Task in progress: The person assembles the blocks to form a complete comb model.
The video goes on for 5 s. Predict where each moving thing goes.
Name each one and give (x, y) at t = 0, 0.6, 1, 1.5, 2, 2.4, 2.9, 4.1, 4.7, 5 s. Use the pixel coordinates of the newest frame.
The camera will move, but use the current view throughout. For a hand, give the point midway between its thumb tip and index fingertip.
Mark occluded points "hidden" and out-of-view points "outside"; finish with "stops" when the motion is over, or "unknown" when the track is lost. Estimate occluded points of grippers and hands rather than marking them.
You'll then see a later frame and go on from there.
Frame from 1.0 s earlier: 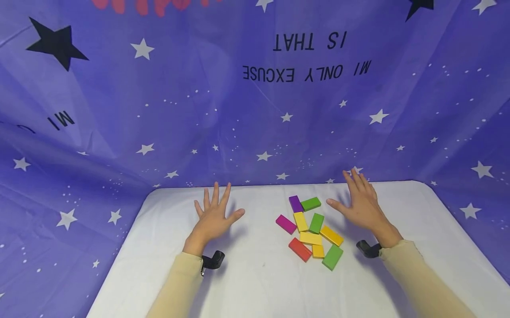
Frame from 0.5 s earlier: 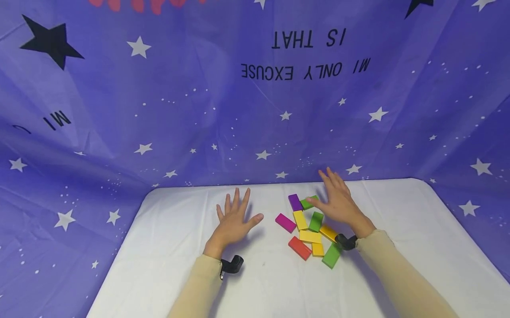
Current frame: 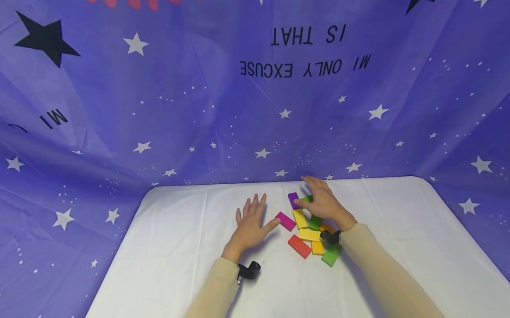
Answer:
magenta rectangular block: (286, 221) (286, 221) (286, 220) (287, 221) (279, 220) (270, 217) (259, 211) stops
left hand: (271, 207) (283, 212) (286, 216) (287, 220) (279, 219) (268, 217) (256, 212) stops
right hand: (298, 189) (293, 198) stops

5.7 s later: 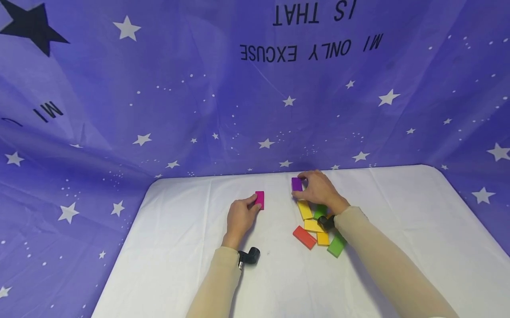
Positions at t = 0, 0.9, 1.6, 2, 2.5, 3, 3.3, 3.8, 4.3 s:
purple rectangular block: (296, 185) (273, 179) (263, 180) (261, 180) stops
right hand: (295, 186) (271, 180) (261, 181) (259, 182) (258, 183) (260, 182) (259, 182) (260, 182) (270, 179)

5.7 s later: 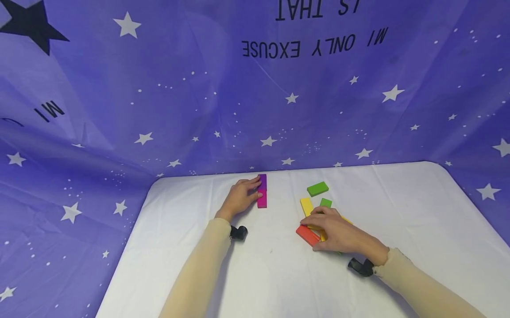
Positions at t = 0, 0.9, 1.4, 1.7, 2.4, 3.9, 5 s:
red rectangular block: (308, 235) (305, 234) (294, 229) (288, 223) (271, 218) (263, 215) (263, 215)
right hand: (307, 238) (303, 238) (292, 232) (285, 226) (269, 220) (260, 217) (261, 216)

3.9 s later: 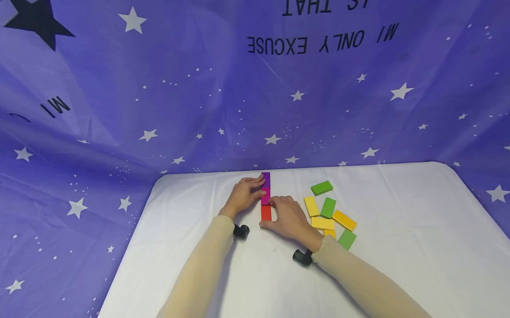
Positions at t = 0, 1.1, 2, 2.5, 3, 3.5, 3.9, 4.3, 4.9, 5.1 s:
small yellow square block: (330, 234) (330, 234) (330, 234) (330, 234) (330, 234) (329, 238) (329, 240) (328, 240) (320, 236) (314, 235)
right hand: (263, 215) (264, 214) (302, 201) (327, 220) (330, 238) (326, 242) (326, 242) (325, 242) (317, 239) (311, 238)

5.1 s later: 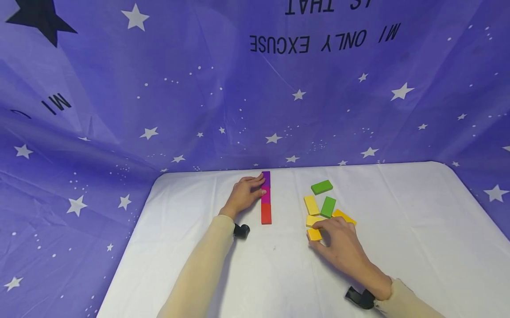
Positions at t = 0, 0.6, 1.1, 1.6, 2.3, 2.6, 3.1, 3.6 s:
small yellow square block: (314, 234) (297, 233) (281, 233) (273, 233) (269, 232) (269, 232) (267, 230) (266, 228)
right hand: (311, 237) (293, 236) (278, 236) (270, 235) (266, 233) (270, 235) (268, 233) (266, 232)

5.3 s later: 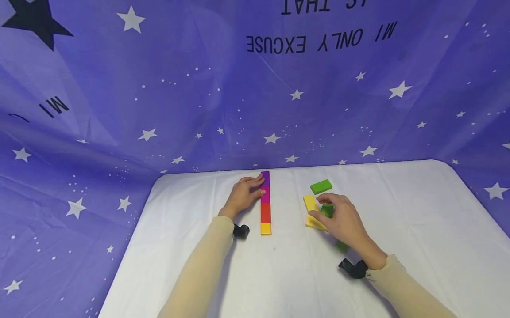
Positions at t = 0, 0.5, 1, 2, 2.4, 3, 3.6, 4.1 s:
green rectangular block: (328, 209) (328, 209) (328, 209) (325, 204) (325, 204) (327, 201) (312, 209) (294, 222)
right hand: (314, 208) (331, 202) (334, 203) (325, 205) (324, 205) (328, 201) (312, 209) (292, 223)

